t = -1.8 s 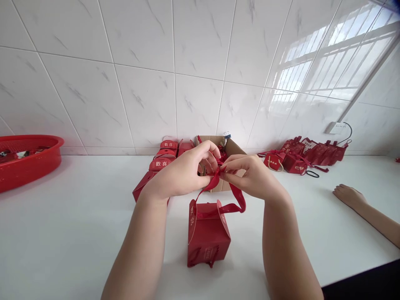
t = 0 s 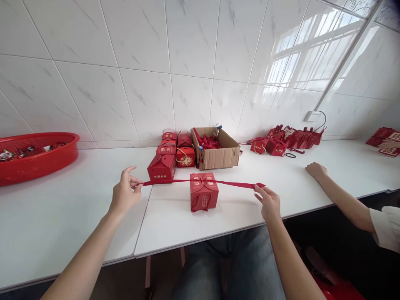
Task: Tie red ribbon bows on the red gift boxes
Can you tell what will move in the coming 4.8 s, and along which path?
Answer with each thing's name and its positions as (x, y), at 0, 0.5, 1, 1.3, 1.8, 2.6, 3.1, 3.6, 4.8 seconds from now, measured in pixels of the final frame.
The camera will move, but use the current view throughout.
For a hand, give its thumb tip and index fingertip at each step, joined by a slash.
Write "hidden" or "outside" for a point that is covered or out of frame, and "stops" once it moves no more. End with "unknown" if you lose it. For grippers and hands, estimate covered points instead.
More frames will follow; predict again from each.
red satin ribbon: (204, 180) (204, 179) (203, 178) (202, 178) (203, 179) (204, 182) (207, 178) (204, 171) (200, 174)
left hand: (142, 184)/(139, 168) (196, 183)/(196, 173) (203, 183)/(205, 177) (204, 184)/(205, 177) (196, 175)/(185, 186) (194, 180)/(187, 187) (193, 180)/(185, 187) (205, 165)/(205, 167) (199, 175)/(188, 181)
right hand: (255, 186)/(257, 192) (224, 178)/(221, 172) (208, 182)/(202, 181) (208, 184)/(203, 180) (213, 178)/(219, 191) (217, 183)/(225, 191) (217, 169)/(214, 174) (206, 169)/(202, 172) (202, 174)/(201, 175)

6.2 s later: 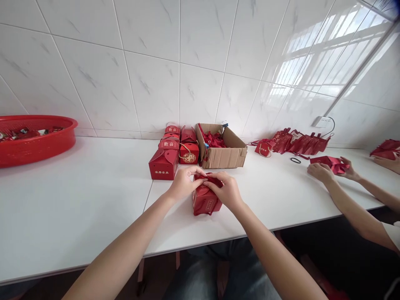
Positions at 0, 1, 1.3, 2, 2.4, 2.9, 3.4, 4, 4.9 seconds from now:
red satin ribbon: (206, 178) (206, 179) (210, 182) (209, 185) stops
left hand: (204, 179)/(206, 177) (207, 185)/(203, 184) (206, 182)/(207, 183) (203, 182)/(205, 182) (201, 181)/(205, 180) (200, 181)/(204, 181) (199, 181)/(204, 181) (204, 181)/(199, 185) (203, 179)/(194, 183)
right hand: (207, 181)/(205, 177) (206, 177)/(202, 187) (214, 177)/(207, 183) (217, 180)/(215, 175) (208, 176)/(206, 173) (219, 183)/(204, 186) (221, 184)/(208, 187) (215, 180)/(211, 182) (225, 183)/(208, 184)

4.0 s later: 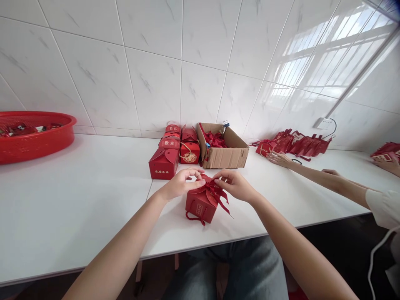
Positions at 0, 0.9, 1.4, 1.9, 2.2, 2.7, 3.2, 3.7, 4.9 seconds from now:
left hand: (206, 182)/(200, 186) (205, 179)/(194, 184) (211, 175)/(201, 186) (215, 183)/(208, 180) (211, 177)/(207, 184) (217, 181)/(213, 180) (216, 182)/(212, 186) (213, 176)/(210, 176) (209, 176)/(206, 181)
right hand: (216, 181)/(212, 183) (226, 184)/(209, 185) (221, 177)/(214, 172) (221, 176)/(217, 174) (221, 177)/(219, 174) (222, 178)/(218, 174) (223, 183)/(220, 181) (234, 178)/(229, 172) (219, 184)/(209, 182)

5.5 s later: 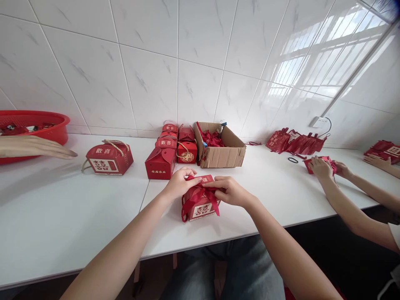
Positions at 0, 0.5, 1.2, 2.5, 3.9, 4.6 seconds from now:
left hand: (203, 178)/(195, 181) (204, 175)/(200, 175) (208, 186)/(206, 187) (199, 178)/(197, 178) (204, 178)/(194, 180) (208, 181)/(193, 181)
right hand: (219, 191)/(201, 187) (220, 186)/(210, 181) (222, 184)/(220, 182) (209, 177)/(219, 185) (204, 187)/(213, 185) (212, 174)/(221, 187)

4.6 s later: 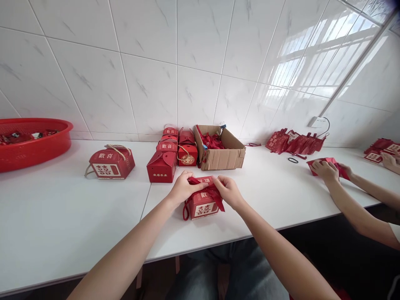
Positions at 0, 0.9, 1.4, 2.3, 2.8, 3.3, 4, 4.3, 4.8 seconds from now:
red gift box with red cord handles: (203, 198) (204, 201) (203, 200) (213, 208) (277, 151) stops
red satin ribbon: (208, 186) (208, 188) (208, 189) (214, 197) (281, 146) stops
red gift box with gold rope handles: (112, 163) (112, 163) (112, 163) (112, 163) (112, 163) (112, 163) (108, 160) (154, 150) (192, 176)
left hand: (209, 183)/(194, 184) (211, 185)/(195, 183) (210, 185)/(194, 183) (185, 169)/(190, 177) (184, 170)/(187, 176) (190, 170)/(183, 164) (121, 166)/(80, 159) (163, 163)/(125, 146) (204, 199)/(199, 194)
right hand: (212, 176)/(222, 188) (213, 178)/(221, 189) (214, 178)/(221, 188) (224, 221)/(220, 187) (247, 197)/(268, 189) (248, 198)/(264, 189) stops

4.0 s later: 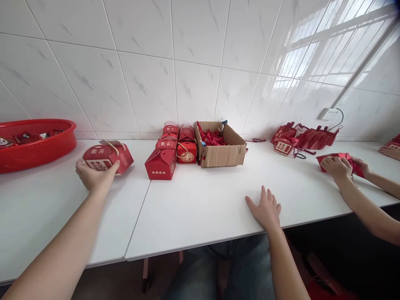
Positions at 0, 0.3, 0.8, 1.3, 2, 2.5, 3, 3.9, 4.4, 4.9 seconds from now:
red gift box with gold rope handles: (108, 158) (149, 147) (190, 173) (186, 163) stops
red satin ribbon: hidden hidden hidden hidden hidden (209, 124) (258, 107) (215, 145) (248, 111) (211, 149)
left hand: (120, 164)/(81, 158) (157, 161)/(117, 145) (201, 197)/(196, 192) (204, 193)/(201, 178) (209, 213)/(213, 194) (207, 213)/(212, 193) (208, 215)/(212, 190) (214, 127)/(223, 133) (194, 126)/(191, 134) (201, 142)/(198, 150)
right hand: (249, 196)/(264, 187) (249, 197)/(264, 188) (250, 197)/(263, 188) (250, 197)/(263, 188) (251, 106)/(252, 88) (209, 117)/(210, 121) (262, 139)/(251, 145) (221, 138)/(210, 133) (292, 117)/(289, 107) (215, 136)/(210, 128)

